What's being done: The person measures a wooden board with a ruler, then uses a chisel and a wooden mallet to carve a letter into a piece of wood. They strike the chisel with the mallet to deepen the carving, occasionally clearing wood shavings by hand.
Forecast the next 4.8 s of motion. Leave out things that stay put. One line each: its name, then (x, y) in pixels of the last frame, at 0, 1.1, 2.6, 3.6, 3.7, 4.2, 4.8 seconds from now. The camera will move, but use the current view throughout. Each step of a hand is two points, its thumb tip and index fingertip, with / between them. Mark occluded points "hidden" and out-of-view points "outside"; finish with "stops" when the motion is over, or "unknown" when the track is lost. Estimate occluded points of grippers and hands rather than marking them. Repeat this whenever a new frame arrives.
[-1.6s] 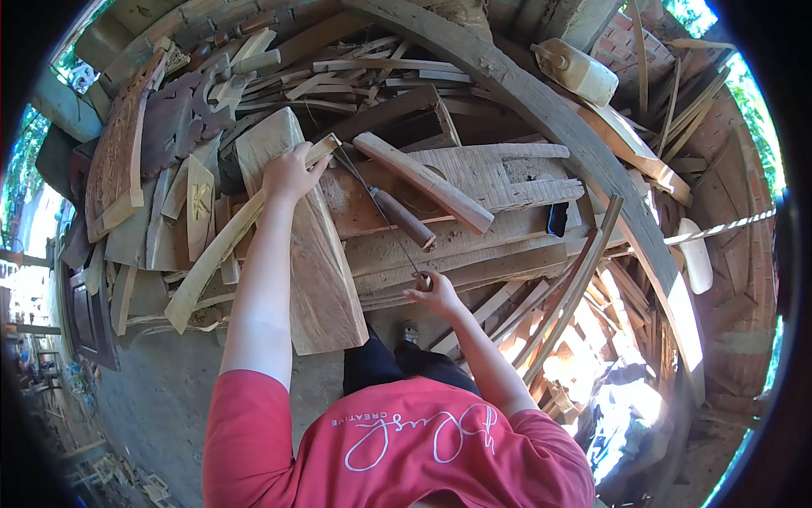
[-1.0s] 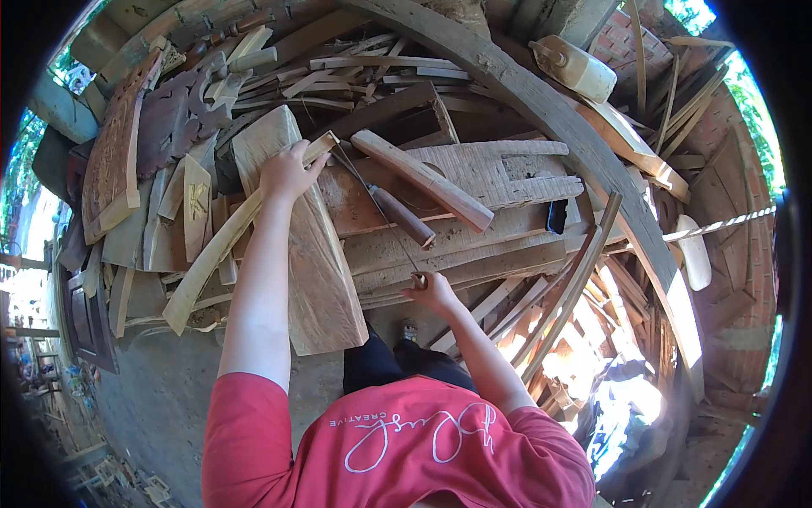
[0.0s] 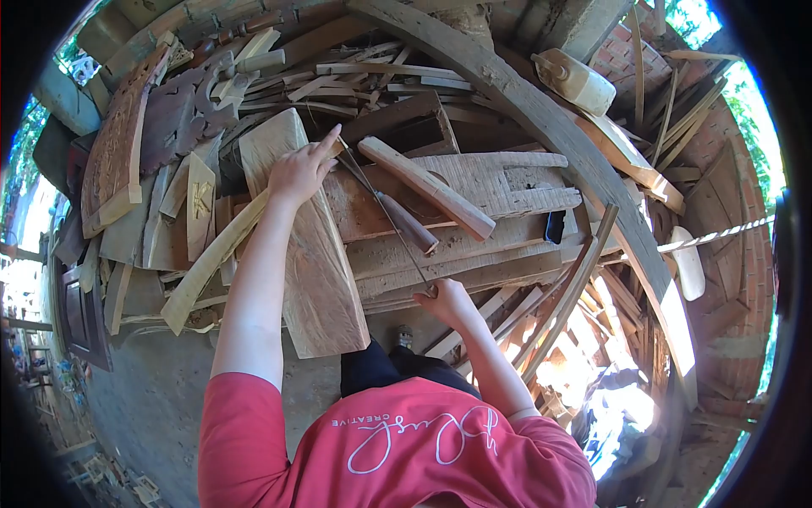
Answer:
curved pale wooden strip: (237, 229) (241, 224) (260, 228) (244, 182) (254, 178) stops
long thin hand saw: (392, 224) (392, 217) (397, 16) (337, 140) (331, 155) (253, 326) (265, 395)
left hand: (333, 161)/(336, 127) (334, 162)/(331, 121) (333, 175)/(325, 149) (346, 207)/(332, 170) (340, 234)/(321, 196) (243, 331)/(245, 323) (260, 408)/(261, 384)
right hand: (416, 299)/(432, 294) (425, 283)/(438, 296) outside/(483, 27) (489, 146)/(477, 179) (466, 163)/(457, 187) (351, 338)/(352, 298) (381, 388)/(377, 297)

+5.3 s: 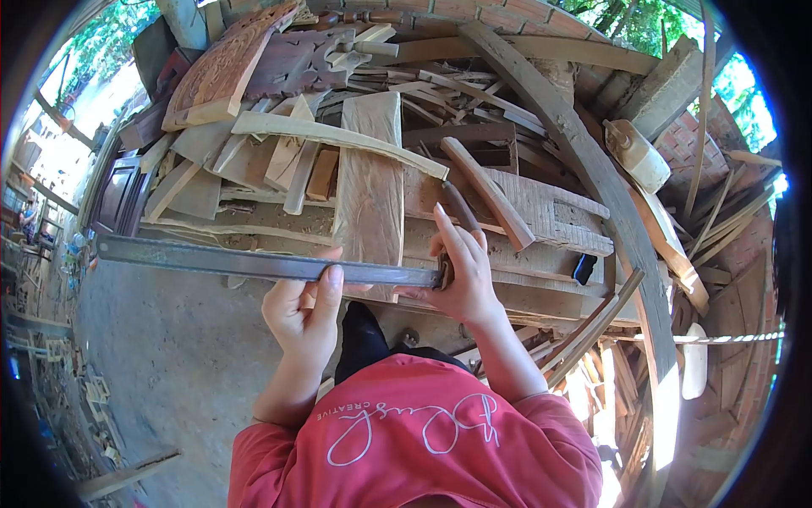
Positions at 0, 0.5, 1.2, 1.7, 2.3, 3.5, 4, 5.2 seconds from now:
curved pale wooden strip: (344, 138) (344, 138) (344, 138) (344, 138) (344, 138) (343, 145) (329, 153) (321, 172)
long thin hand saw: (304, 268) (285, 275) (277, 267) (275, 251) (317, 207) (542, 200) (499, 168) (426, 122)
left hand: (333, 269)/(335, 246) (331, 269)/(322, 250) (319, 263)/(318, 242) (333, 257)/(331, 235) (379, 242)/(382, 230) (364, 151)/(360, 120) (334, 153)/(335, 128) (412, 156)/(403, 137)
right hand: (404, 295)/(438, 208) (410, 282)/(439, 212) (400, 284)/(432, 208) (391, 283)/(416, 208) (386, 276)/(411, 203) (490, 250)/(476, 246) (483, 224)/(475, 230) (424, 158)/(431, 171)

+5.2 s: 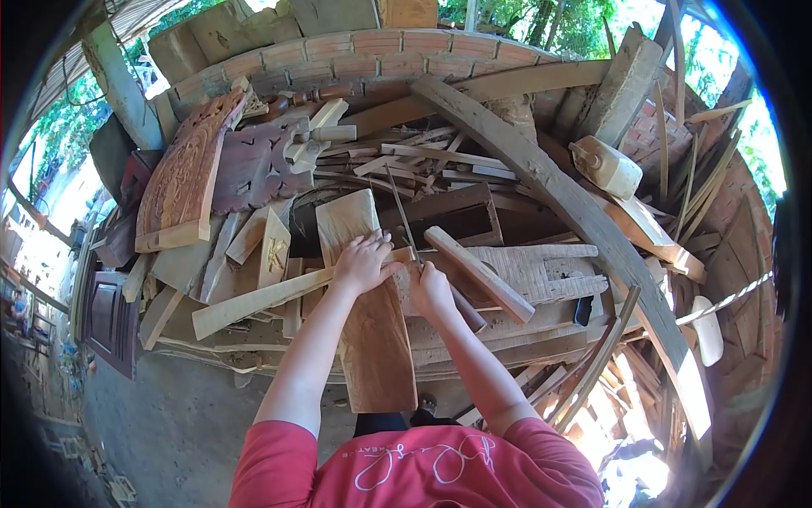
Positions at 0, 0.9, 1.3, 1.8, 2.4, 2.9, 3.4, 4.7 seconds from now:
long thin hand saw: (406, 225) (408, 229) (402, 229) (406, 237) (418, 273) (414, 261) (405, 237) (414, 255)
right hand: (414, 266)/(422, 275) (417, 270)/(423, 275) (410, 271)/(419, 276) (413, 281)/(421, 285) (432, 319)/(439, 326) (424, 312)/(431, 315) (414, 277)/(421, 282) (421, 298)/(427, 299)

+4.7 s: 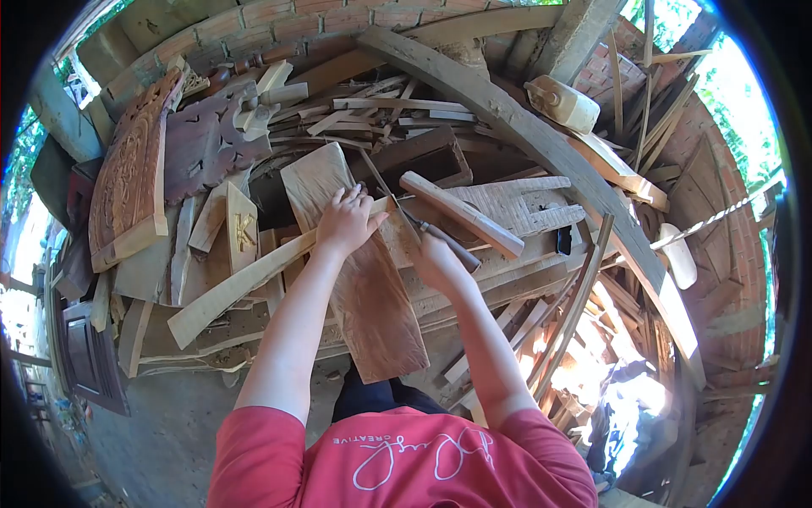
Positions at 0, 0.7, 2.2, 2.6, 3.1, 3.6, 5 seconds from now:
long thin hand saw: (396, 203) (402, 212) (409, 230) (381, 182) (409, 227) (415, 239) (417, 249)
right hand: (411, 247)/(417, 248) (425, 258)/(430, 262) (431, 281)/(437, 284) (396, 223)/(405, 230) (430, 277)/(440, 286) (437, 291)/(445, 299) (440, 304)/(446, 309)

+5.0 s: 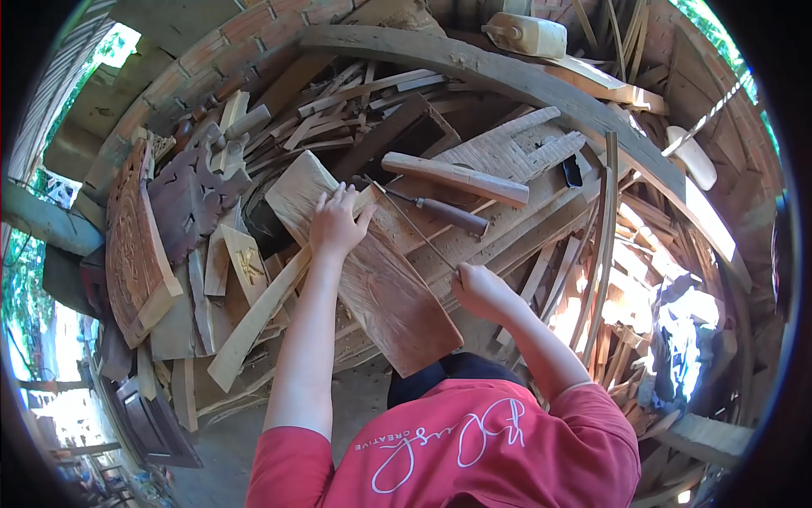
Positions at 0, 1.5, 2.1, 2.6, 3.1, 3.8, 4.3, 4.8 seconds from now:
long thin hand saw: (415, 229) (397, 208) (430, 234) (397, 208) (430, 231) (363, 166) (359, 169) (380, 191)
right hand: (455, 278)/(463, 281) (438, 253)/(444, 253) (472, 281)/(480, 285) (435, 253)/(440, 253) (465, 277)/(473, 283) (392, 210)/(404, 213) (392, 210)/(403, 214) (413, 234)/(423, 235)

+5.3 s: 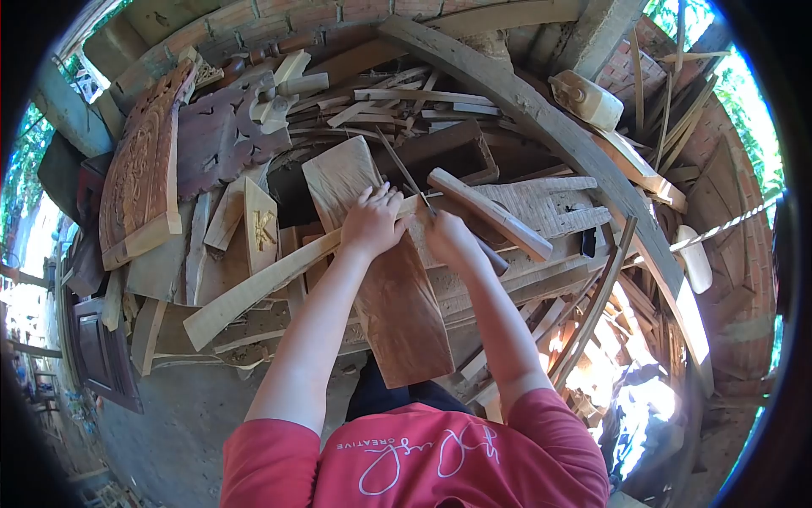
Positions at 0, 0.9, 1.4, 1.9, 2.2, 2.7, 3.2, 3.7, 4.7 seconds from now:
curved pale wooden strip: (299, 260) (304, 257) (298, 265) (301, 263) (295, 255) (298, 252) (299, 244) (298, 233) (297, 250)
long thin hand saw: (409, 178) (434, 220) (602, 305) (608, 296) (603, 291) (609, 289) (587, 275) (579, 255) (544, 204)
left hand: (410, 214)/(396, 193) (414, 218)/(398, 194) (405, 224)/(389, 176) (300, 278)/(282, 248) (289, 274)/(285, 260) (297, 262)/(288, 255) (309, 250)/(281, 247) (311, 245)/(295, 221) (320, 254)/(302, 237)
right hand: (426, 234)/(435, 234) (456, 278)/(460, 279) (570, 358)/(562, 364) (576, 342)/(567, 353) (575, 339)/(568, 348) (580, 337)/(574, 344) (573, 327)/(572, 331) (571, 309)/(571, 312) (557, 250)/(570, 226)

